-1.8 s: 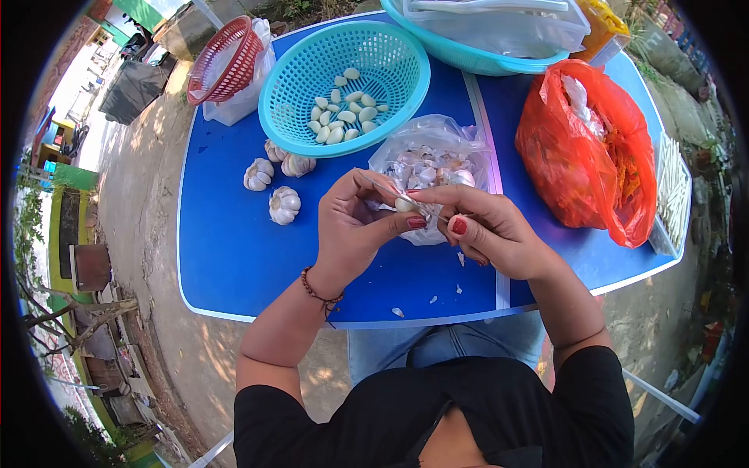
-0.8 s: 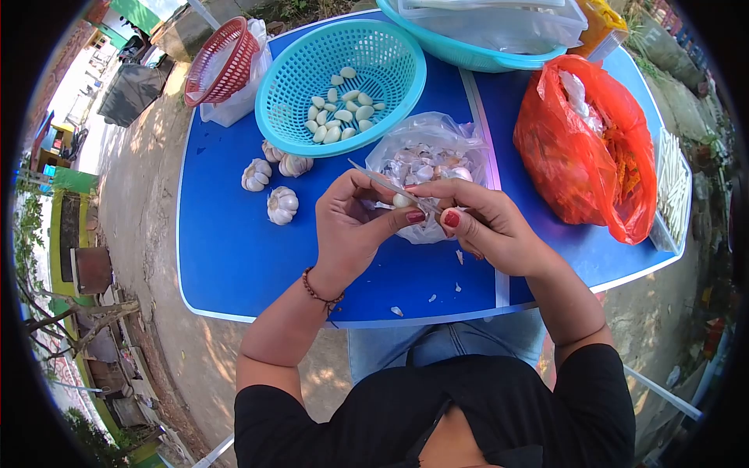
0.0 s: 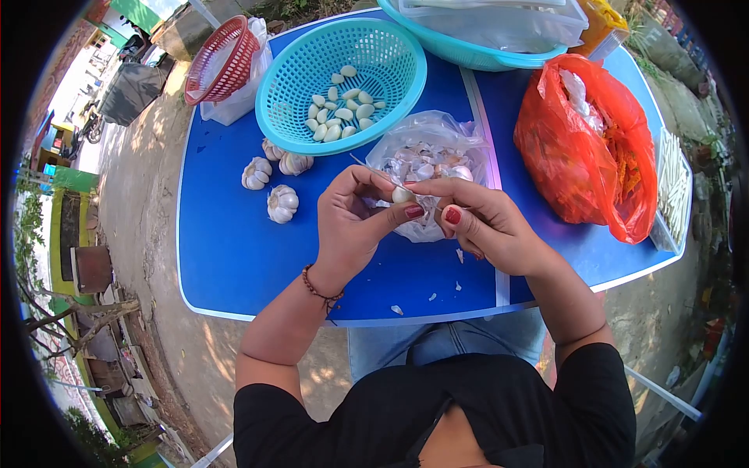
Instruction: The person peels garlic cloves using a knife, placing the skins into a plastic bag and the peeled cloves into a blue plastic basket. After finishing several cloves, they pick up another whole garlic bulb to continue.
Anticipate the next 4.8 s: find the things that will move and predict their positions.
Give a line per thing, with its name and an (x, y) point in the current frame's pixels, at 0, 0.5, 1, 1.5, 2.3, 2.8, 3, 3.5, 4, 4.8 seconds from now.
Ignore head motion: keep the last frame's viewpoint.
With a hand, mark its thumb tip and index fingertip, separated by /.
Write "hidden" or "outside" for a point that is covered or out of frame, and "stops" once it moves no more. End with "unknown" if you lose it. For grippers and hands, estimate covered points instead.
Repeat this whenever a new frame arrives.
kitchen knife with wooden handle: (428, 201) (439, 194) (443, 185) (438, 192) (426, 201) (434, 189) (437, 191) (450, 176) (437, 182) (451, 173)
pale garlic clove: (401, 195) (406, 189) (411, 195) (413, 190) (408, 181) (413, 186) (412, 185) (408, 182) (407, 188) (400, 184)
left hand: (414, 212)/(389, 187) (404, 203)/(400, 178) (396, 197)/(406, 177) (401, 201)/(403, 175) (400, 198)/(400, 175) (400, 198)/(400, 177) (398, 196)/(400, 175) (397, 190)/(401, 163) (407, 203)/(404, 174) (399, 197)/(394, 170)
right hand: (446, 214)/(415, 189) (456, 197)/(424, 180) (462, 190)/(430, 167) (463, 203)/(430, 169) (448, 216)/(422, 177) (450, 200)/(422, 170) (456, 207)/(423, 175) (465, 185)/(437, 155) (456, 195)/(427, 161) (465, 182)/(437, 160)

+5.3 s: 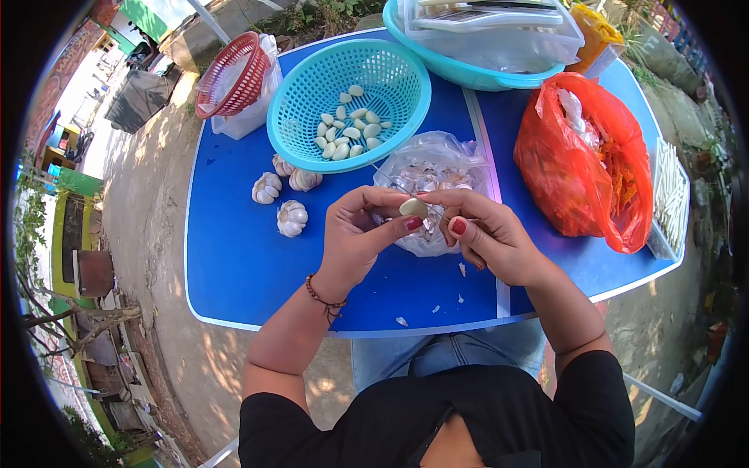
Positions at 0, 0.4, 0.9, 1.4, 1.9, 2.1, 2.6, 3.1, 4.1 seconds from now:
left hand: (410, 226)/(405, 201) (413, 224)/(403, 201) (409, 221)/(404, 196) (408, 219)/(400, 195) (403, 211)/(400, 188) (402, 211)/(401, 186) (403, 213)/(398, 190) (399, 210)/(399, 190) (403, 212)/(407, 184)

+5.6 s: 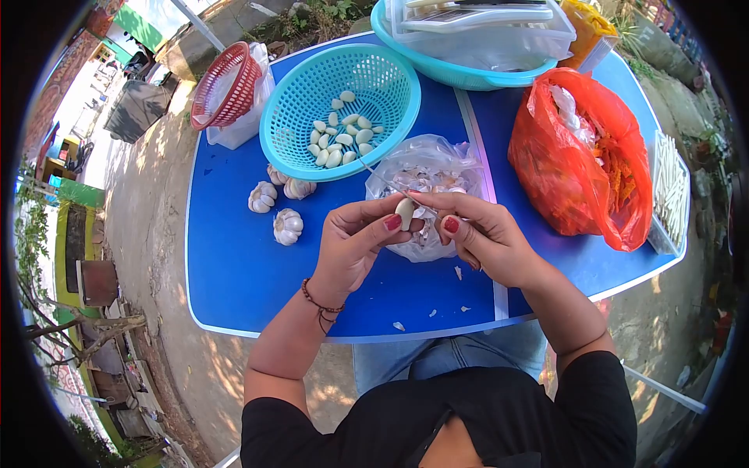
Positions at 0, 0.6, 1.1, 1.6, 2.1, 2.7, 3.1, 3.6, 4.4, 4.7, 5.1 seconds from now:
kitchen knife with wooden handle: (428, 209) (427, 213) (429, 211) (428, 203) (427, 208) (444, 194) (425, 222) (428, 213) stops
left hand: (390, 220)/(401, 198) (395, 224)/(400, 193) (398, 222)/(398, 191) (392, 215)/(401, 186) (389, 217)/(398, 190) (391, 215)/(400, 193) (406, 230)/(396, 200) stops
right hand: (448, 226)/(417, 197) (445, 229)/(416, 197) (445, 226)/(417, 198) (449, 216)/(423, 190) (447, 221)/(418, 192) (456, 204)/(432, 187) (445, 228)/(424, 200) (447, 229)/(416, 200) (446, 219)/(417, 196) stops

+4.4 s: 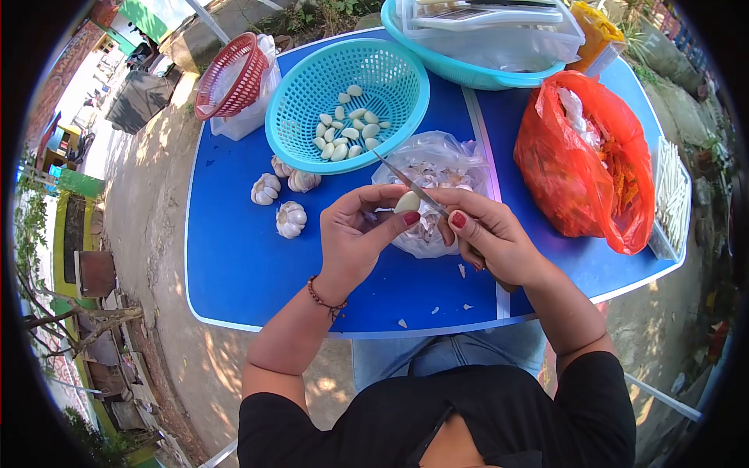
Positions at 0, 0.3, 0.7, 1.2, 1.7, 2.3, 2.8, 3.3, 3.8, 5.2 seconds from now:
kitchen knife with wooden handle: (437, 207) (440, 207) (439, 208) (446, 198) (433, 214) (445, 199) (445, 204) (444, 204) (457, 194) (468, 201)
pale garlic clove: (407, 204) (409, 205) (408, 205) (409, 197) (415, 205) (410, 198) (420, 223) (420, 221) (422, 216) (429, 227)
left hand: (412, 221)/(405, 190) (409, 222)/(406, 190) (410, 222)/(409, 190) (395, 202)/(411, 184) (400, 210)/(412, 197) (398, 203)/(406, 186) (416, 236)/(423, 211) (415, 236)/(431, 211) (419, 230)/(423, 206) (425, 241)/(428, 213)
right hand: (454, 216)/(426, 191) (457, 214)/(428, 193) (458, 214)/(426, 193) (460, 204)/(437, 194) (454, 223)/(426, 193) (460, 207)/(433, 191) (462, 202)/(442, 192) (462, 202)/(444, 195) (469, 195)/(448, 193) (444, 233)/(441, 222)

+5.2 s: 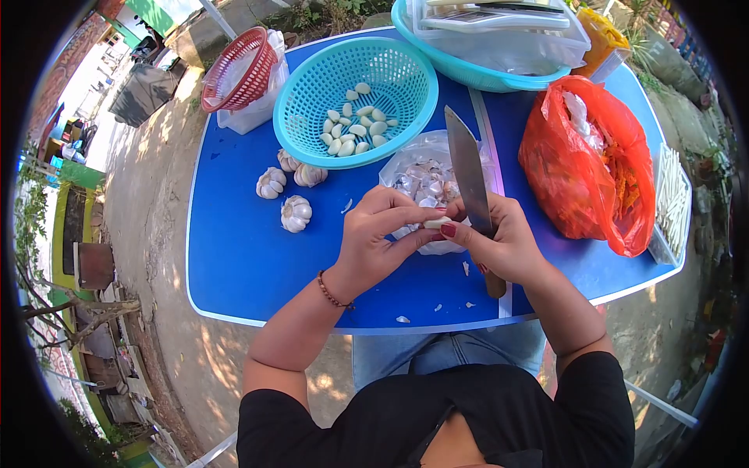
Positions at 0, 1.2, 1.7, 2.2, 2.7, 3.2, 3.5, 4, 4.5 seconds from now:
kitchen knife with wooden handle: (475, 199) (443, 178) (379, 131) (400, 176) (370, 168) (479, 145) (477, 169) (488, 174) (476, 170)
pale garlic clove: (437, 223) (414, 192) hidden hidden hidden hidden hidden hidden hidden
whole garlic bulb: (296, 213) (296, 213) (296, 213) (296, 213) (297, 213) (366, 206) (368, 196) (362, 203) (356, 199)
left hand: (431, 238)/(436, 210) (405, 205)/(403, 181) (341, 160)/(338, 146) (292, 185)/(291, 176) (306, 231)/(290, 203) (364, 214)/(367, 187) (375, 193)/(370, 177) (353, 192)/(351, 180) (450, 197)/(461, 180)
right hand: (451, 229)/(447, 219) (424, 199)/(430, 195) (378, 152)/(377, 126) (428, 194)/(435, 184) (392, 191)/(392, 180) (486, 181)/(495, 175) (483, 195)/(489, 179) (487, 193)/(493, 175) (479, 196)/(487, 175)

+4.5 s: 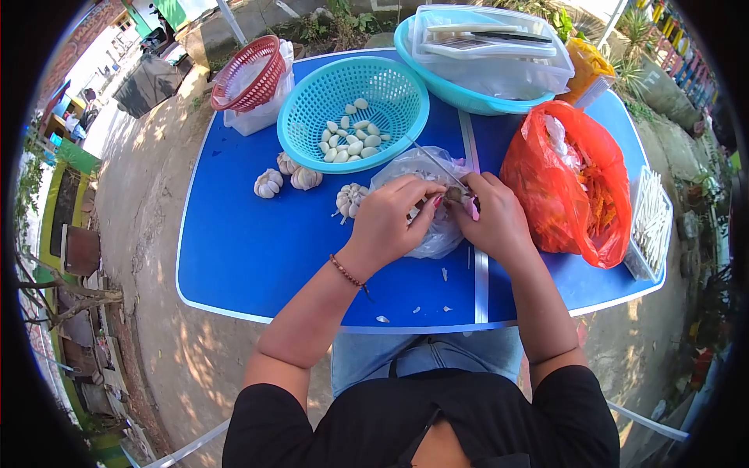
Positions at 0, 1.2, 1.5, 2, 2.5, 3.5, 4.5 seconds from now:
kitchen knife with wooden handle: (458, 183) (486, 171) (472, 175) (458, 180) (467, 177) (430, 201) (441, 190)
garlic piece with papery skin: (454, 195) (443, 191) (446, 196) (438, 198) (438, 200) (421, 183) (423, 185)
left hand: (432, 204)/(442, 189) (424, 196)/(435, 181) (422, 192)/(430, 176) (427, 205)/(420, 199) (431, 202)/(431, 196) (415, 193)/(419, 175) (412, 185)/(420, 175)
right hand: (459, 206)/(467, 188) (443, 205)/(457, 176) (438, 214)/(452, 182) (440, 213)/(445, 189) (452, 204)/(445, 181) (442, 214)/(437, 182) (458, 201)/(437, 188)

